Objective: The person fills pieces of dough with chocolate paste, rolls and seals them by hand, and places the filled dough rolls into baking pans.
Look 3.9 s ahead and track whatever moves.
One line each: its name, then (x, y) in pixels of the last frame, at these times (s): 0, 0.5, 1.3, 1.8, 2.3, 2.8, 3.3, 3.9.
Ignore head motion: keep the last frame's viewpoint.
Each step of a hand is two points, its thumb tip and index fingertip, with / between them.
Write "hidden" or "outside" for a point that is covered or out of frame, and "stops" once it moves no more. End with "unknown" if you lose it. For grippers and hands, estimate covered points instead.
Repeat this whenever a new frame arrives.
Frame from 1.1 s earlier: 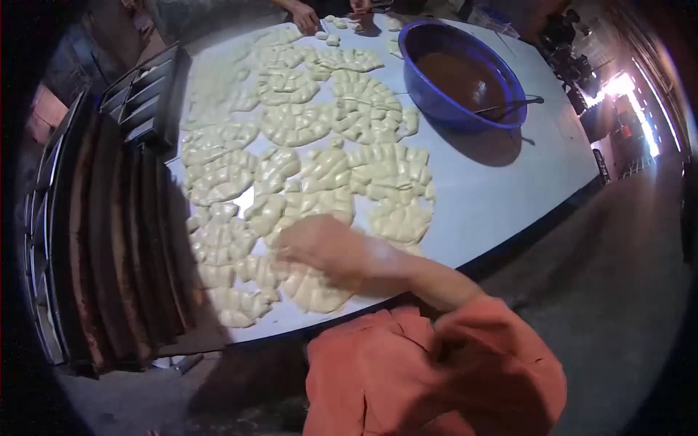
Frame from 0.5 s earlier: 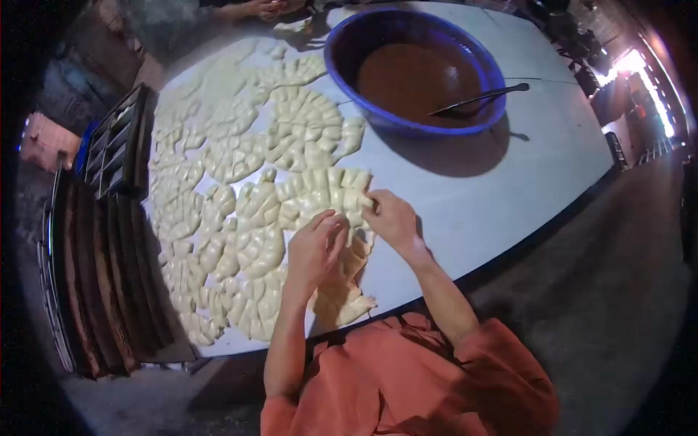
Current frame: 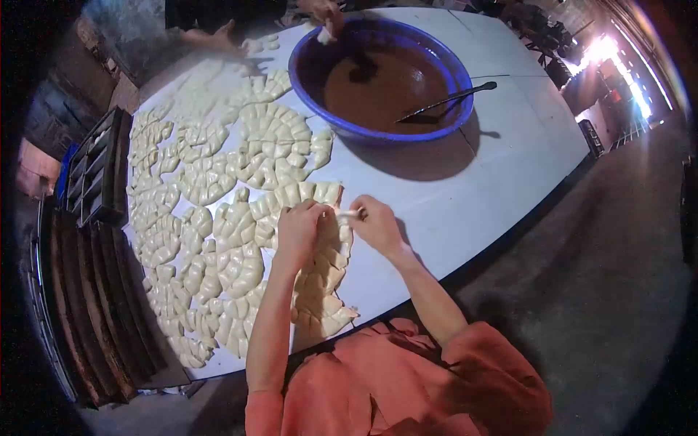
small pale dough piece: (348, 215) (347, 214) (386, 218) (377, 228) hidden hidden hidden hidden
left hand: (322, 216)/(327, 209) (325, 204)/(322, 205) (365, 219)/(365, 213) (355, 254)/(348, 220) (201, 370)/(197, 364) (128, 411)/(126, 407) (95, 396)/(89, 392) (97, 392)/(91, 380)
right hand: (351, 215)/(353, 208) (347, 216)/(357, 206) (381, 216)/(385, 214) (388, 230)/(395, 212) (283, 276)/(289, 274) (158, 313)/(167, 314) (155, 289)/(160, 281) unknown

